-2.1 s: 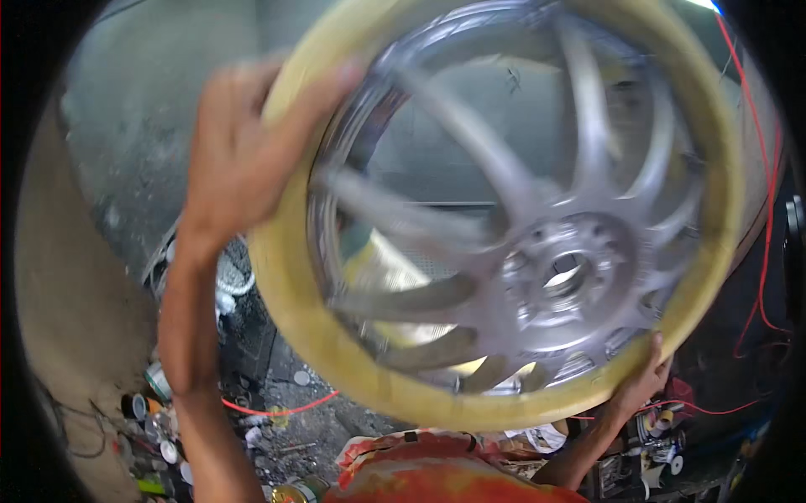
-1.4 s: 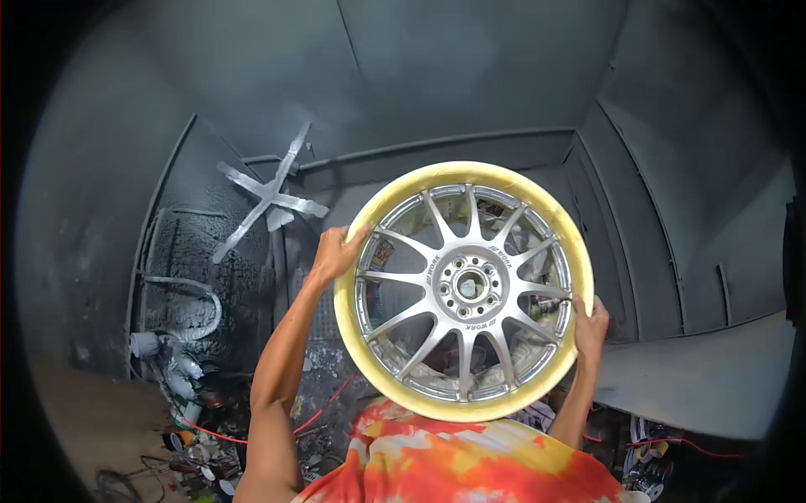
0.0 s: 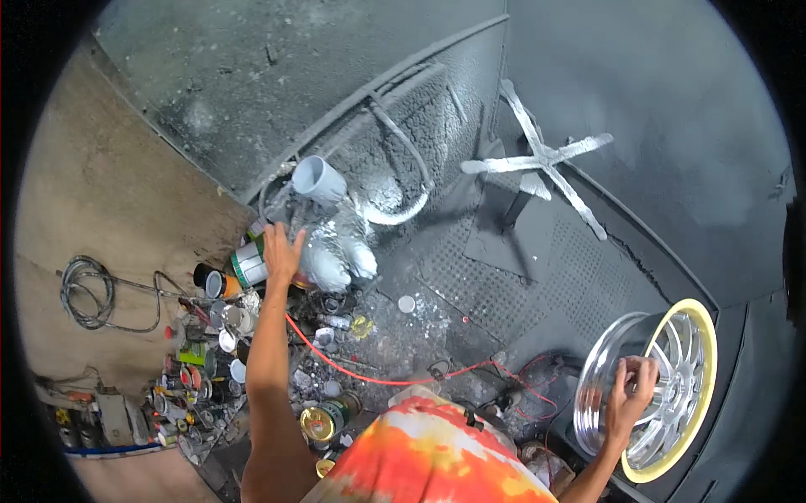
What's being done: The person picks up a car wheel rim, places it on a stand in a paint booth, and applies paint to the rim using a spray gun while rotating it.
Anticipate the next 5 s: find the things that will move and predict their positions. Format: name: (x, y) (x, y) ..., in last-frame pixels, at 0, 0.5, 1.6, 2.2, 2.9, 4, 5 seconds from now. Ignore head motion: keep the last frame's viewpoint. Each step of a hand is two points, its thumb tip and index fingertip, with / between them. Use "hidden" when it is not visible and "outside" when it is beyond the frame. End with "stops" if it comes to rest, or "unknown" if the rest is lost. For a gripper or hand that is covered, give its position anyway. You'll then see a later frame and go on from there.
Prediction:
paint spray gun with grey cup: (297, 211) (315, 211) (701, 433) (700, 432) (725, 387) (723, 394) (732, 363)
left hand: (300, 233)/(283, 226) (316, 242)/(306, 239) (653, 460)/(656, 450) (654, 406)/(658, 403) (659, 377)/(678, 352) (655, 388)/(668, 372) (644, 361)/(669, 337)
right hand: (625, 363)/(629, 366) (488, 334)/(494, 329) (680, 420)/(687, 417) (673, 436)/(672, 431) (695, 397)/(692, 395) (704, 401)/(700, 403) (701, 380)/(694, 380)

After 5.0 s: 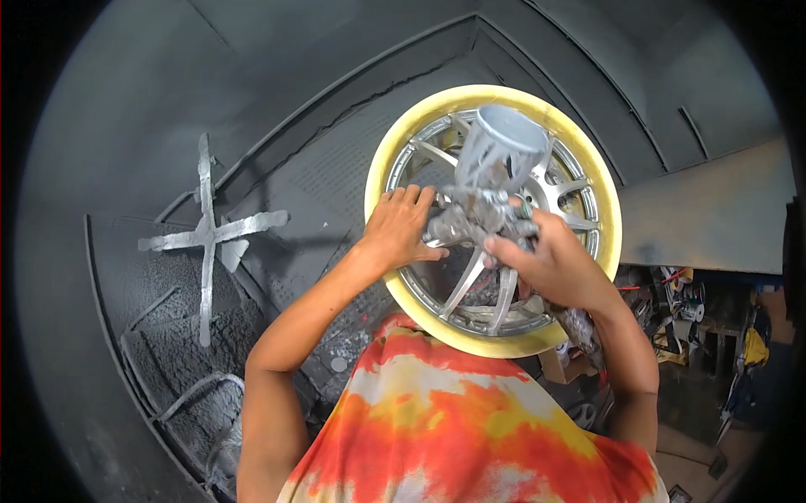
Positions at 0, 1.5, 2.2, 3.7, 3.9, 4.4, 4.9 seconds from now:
silver wheel rim with yellow masking tape: (497, 220) (514, 217) (534, 236) (488, 212) (495, 214) (506, 199) (491, 191)
paint spray gun with grey cup: (486, 211) (597, 335) (623, 343) (492, 241) (503, 215) (586, 133) (702, 233)
left hand: (438, 252)/(426, 196) (461, 344)/(470, 333) (502, 345)/(485, 337) (387, 276)/(390, 274) (423, 294)/(426, 297) (412, 293)/(421, 298) (402, 274)/(408, 272)
right hand: (491, 244)/(491, 234) (588, 364)/(593, 342) (614, 376)/(614, 355) (495, 276)/(497, 253) (504, 253)/(504, 233) (581, 163)/(576, 151) (694, 252)/(691, 248)

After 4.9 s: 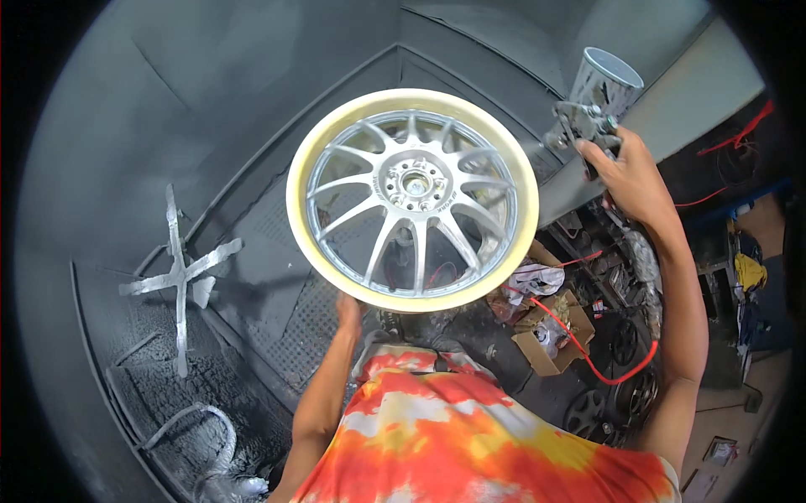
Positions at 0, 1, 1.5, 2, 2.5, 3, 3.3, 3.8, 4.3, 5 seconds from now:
silver wheel rim with yellow masking tape: (416, 189) (409, 197) (422, 199) (431, 204) (430, 201) (421, 194) (420, 189) (417, 193) (414, 203) (427, 199)
paint spray gun with grey cup: (586, 124) (587, 201) (572, 190) (617, 203) (612, 187) (641, 256) (641, 252) (595, 269) (572, 186) (561, 119)
left hand: (351, 284)/(358, 283) (511, 335)/(510, 343) (412, 348)/(411, 343) (361, 306)/(363, 300) (355, 290)/(366, 290) (398, 301)/(407, 299) (414, 301)/(425, 295) (370, 292)/(385, 292) (324, 263)/(338, 263) (351, 296)/(371, 297)
right hand: (582, 142)/(587, 147) (587, 228)/(583, 211) (569, 221)/(568, 209) (612, 236)/(618, 215) (611, 227)/(616, 213) (640, 295)/(643, 279) (641, 287)/(643, 267) (594, 305)/(596, 283) (571, 208)/(575, 193) (555, 139)/(559, 136)

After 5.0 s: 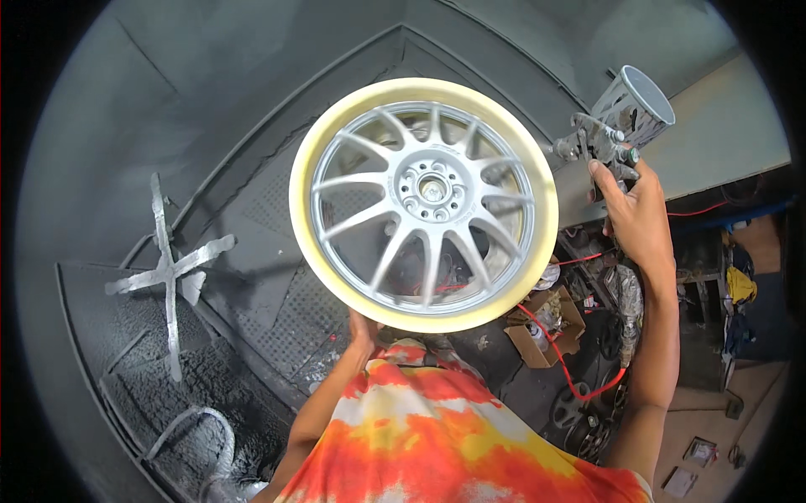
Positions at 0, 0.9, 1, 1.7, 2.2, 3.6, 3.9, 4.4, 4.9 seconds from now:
silver wheel rim with yellow masking tape: (431, 194) (420, 196) (416, 194) (403, 186) (398, 178) (405, 195) stops
paint spray gun with grey cup: (602, 143) (633, 231) (630, 248) (631, 298) (645, 296) (632, 263) (630, 265) (629, 264) (613, 258)
left hand: (349, 294)/(370, 294) (360, 299)/(376, 295) (362, 302)/(378, 297) (373, 304)/(392, 301) (354, 292)/(374, 289) (352, 298)/(365, 296) (366, 301)/(379, 299) (336, 267)/(348, 266) (373, 299)/(385, 295)
right hand: (595, 165)/(596, 159) (627, 257)/(624, 243) (628, 276)/(625, 263) (625, 330)/(619, 303) (639, 321)/(637, 299) (623, 287)/(622, 267) (626, 291)/(620, 272) (620, 284)/(619, 273) (604, 278)/(601, 261)

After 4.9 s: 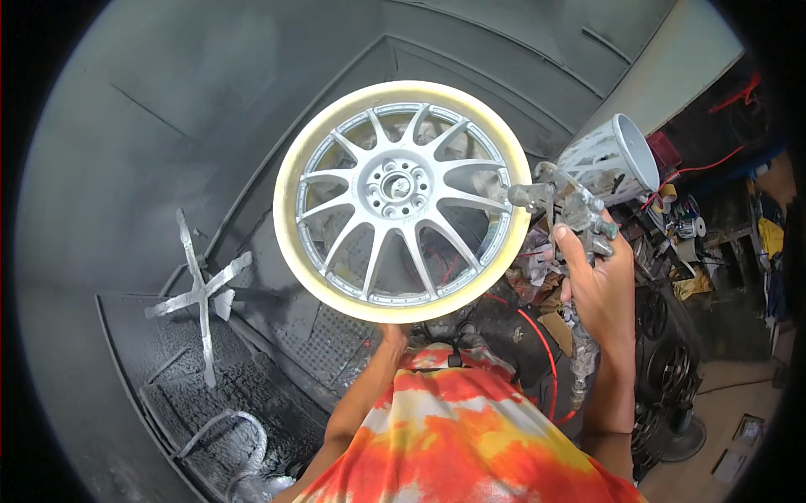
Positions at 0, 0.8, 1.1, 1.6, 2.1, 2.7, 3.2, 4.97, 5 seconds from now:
silver wheel rim with yellow masking tape: (399, 190) (401, 187) (378, 191) (395, 188) (402, 190) (402, 191) (397, 196) (375, 200) (377, 200)
paint spray gun with grey cup: (572, 204) (573, 181) (524, 227) (583, 213) (552, 227) (579, 221) (564, 228) (533, 234) (538, 235)
left hand: (384, 297)/(397, 292) (338, 275)/(354, 270) (351, 297)/(370, 295) (356, 281)/(370, 278) (387, 298)/(402, 294) (340, 278)/(350, 270) (377, 301)/(393, 298) (353, 302)/(364, 295) (357, 305)/(368, 298)
right hand: (563, 227)/(561, 212) (561, 203)/(562, 188) (514, 263)/(528, 228) (569, 238)/(583, 218) (543, 258)/(546, 247) (569, 246)/(570, 238) (554, 252)/(557, 241) (525, 266)/(526, 252) (528, 264)/(530, 250)

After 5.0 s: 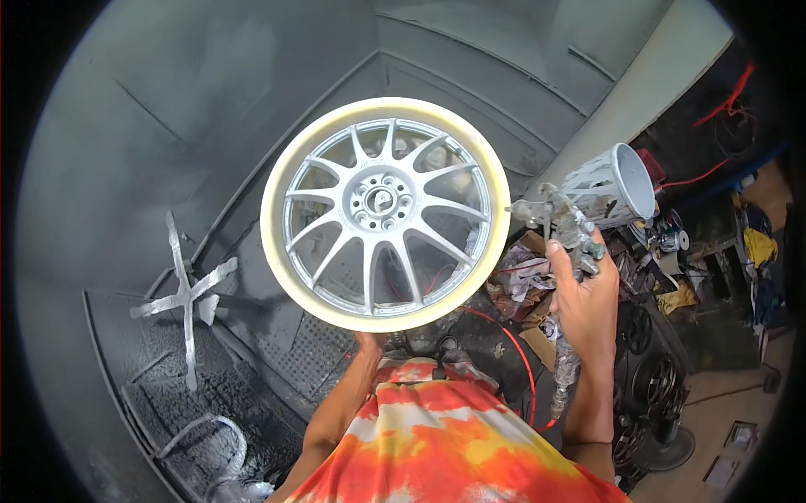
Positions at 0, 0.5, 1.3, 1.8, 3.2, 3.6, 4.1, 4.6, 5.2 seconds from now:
silver wheel rim with yellow masking tape: (380, 204) (382, 198) (385, 190) (389, 187) (397, 188) stops
paint spray gun with grey cup: (564, 220) (571, 225) (568, 261) (524, 256) (476, 288) (474, 282) (469, 283) (497, 282) (474, 310)
left hand: (356, 308)/(366, 302) (319, 277)/(330, 273) (349, 297)/(358, 295) (346, 294)/(353, 292) (415, 311)/(422, 308) (360, 308)/(365, 304) (415, 307)/(419, 308) (434, 329)/(437, 328) (376, 306)/(383, 305)
right hand: (557, 244)/(556, 234) (566, 247)/(564, 240) (568, 286)/(562, 268) (526, 289)/(521, 269) (483, 318)/(484, 303) (480, 313)/(478, 289) (476, 316)/(476, 300) (502, 314)/(500, 289) (480, 342)/(477, 320)

